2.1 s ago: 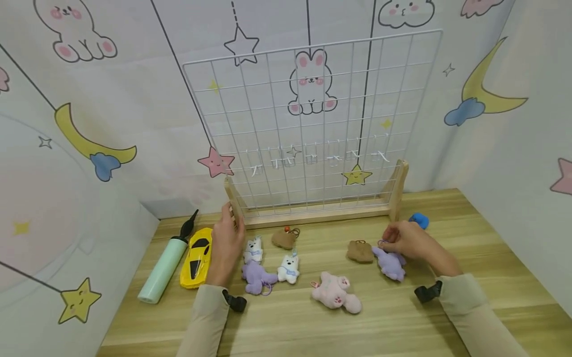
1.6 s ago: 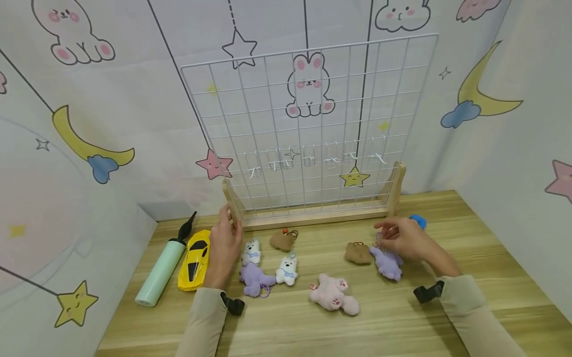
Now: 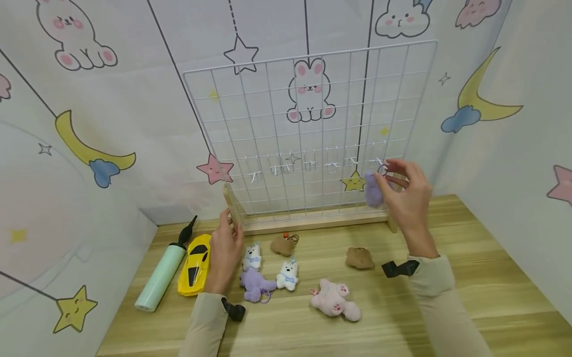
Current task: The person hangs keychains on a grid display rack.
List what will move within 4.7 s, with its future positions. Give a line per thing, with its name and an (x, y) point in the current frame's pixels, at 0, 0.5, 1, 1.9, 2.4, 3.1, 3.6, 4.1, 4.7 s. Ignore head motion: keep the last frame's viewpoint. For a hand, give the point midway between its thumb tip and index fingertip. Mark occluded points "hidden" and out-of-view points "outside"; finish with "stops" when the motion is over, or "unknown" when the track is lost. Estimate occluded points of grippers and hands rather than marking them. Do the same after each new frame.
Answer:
brown plush keychain: (360, 259) (360, 259) (360, 259) (359, 259) (359, 229) (355, 189) (351, 190) (350, 183) (350, 183)
right hand: (374, 169) (384, 183) (357, 237) (354, 232) (355, 200) (358, 169) (355, 169) (348, 214) (315, 276)

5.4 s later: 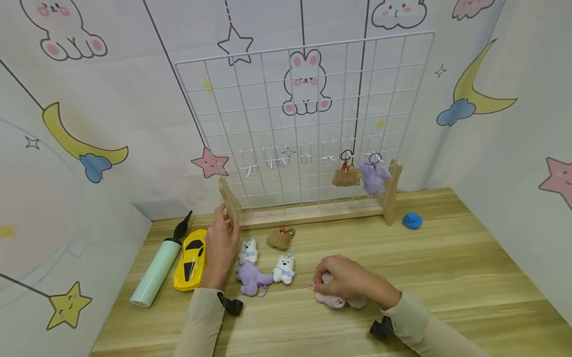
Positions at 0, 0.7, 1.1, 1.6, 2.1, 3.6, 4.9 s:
pink plush keychain: (331, 295) (320, 256) (323, 215) (330, 190) (327, 190) (330, 181) (330, 181)
left hand: (228, 211) (228, 211) (228, 211) (228, 211) (228, 212) (228, 211) (284, 255)
right hand: (311, 285) (310, 238) (320, 200) (333, 171) (330, 171) (385, 197) (383, 202)

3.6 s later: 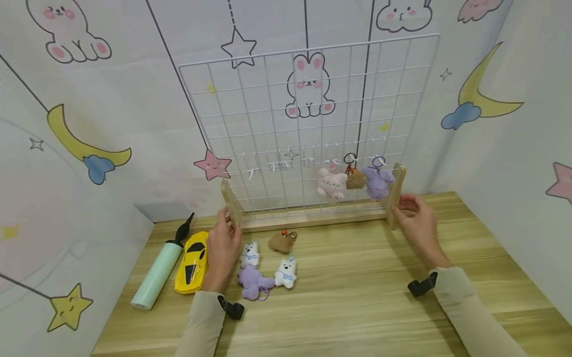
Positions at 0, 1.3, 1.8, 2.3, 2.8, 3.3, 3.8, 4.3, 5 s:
white plush bear keychain: (286, 273) (286, 273) (288, 280) (291, 282) (315, 255) (324, 203) (322, 188) (315, 185) (309, 182)
left hand: (231, 214) (286, 258) (288, 259) (292, 261) (308, 235) (310, 185) (307, 166) (303, 165) (287, 183)

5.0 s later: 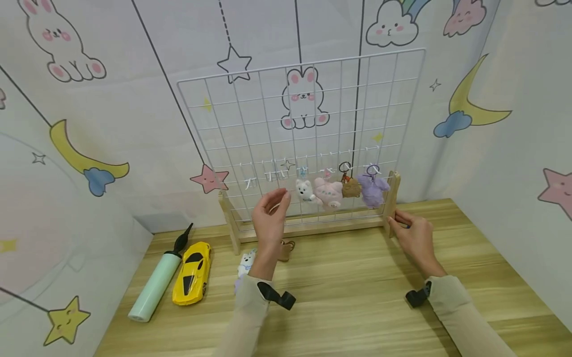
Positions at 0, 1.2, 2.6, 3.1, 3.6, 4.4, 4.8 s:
purple plush bunny keychain: (239, 288) (257, 297) (284, 268) (293, 230) (294, 217) (296, 202) (288, 195)
left hand: (283, 192) (255, 301) (277, 248) (276, 214) (277, 195) (278, 178) (278, 179)

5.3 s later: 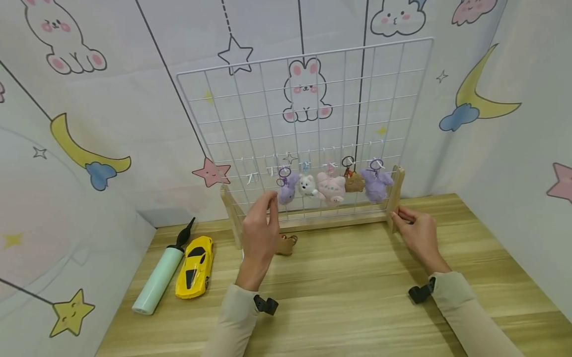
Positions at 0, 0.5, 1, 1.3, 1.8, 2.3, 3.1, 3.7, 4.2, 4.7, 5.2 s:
brown plush keychain: (285, 245) (285, 245) (284, 261) (284, 262) (284, 255) (283, 234) (277, 200) stops
left hand: (273, 197) (283, 234) (283, 243) (282, 249) (281, 237) (278, 216) (261, 181) (261, 179) (267, 184) (261, 188) (252, 228)

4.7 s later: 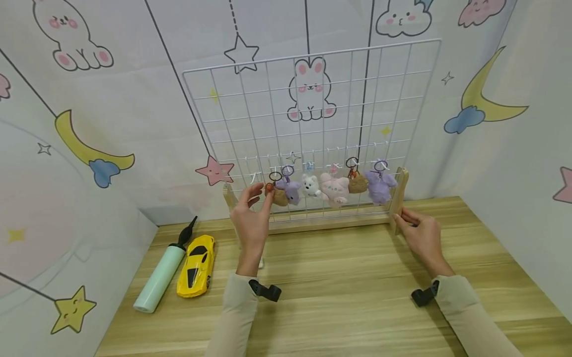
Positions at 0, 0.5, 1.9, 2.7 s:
white plush bear keychain: (261, 264) (261, 264) (255, 266) (267, 233)
left hand: (264, 188) (254, 227) (262, 257) (251, 214)

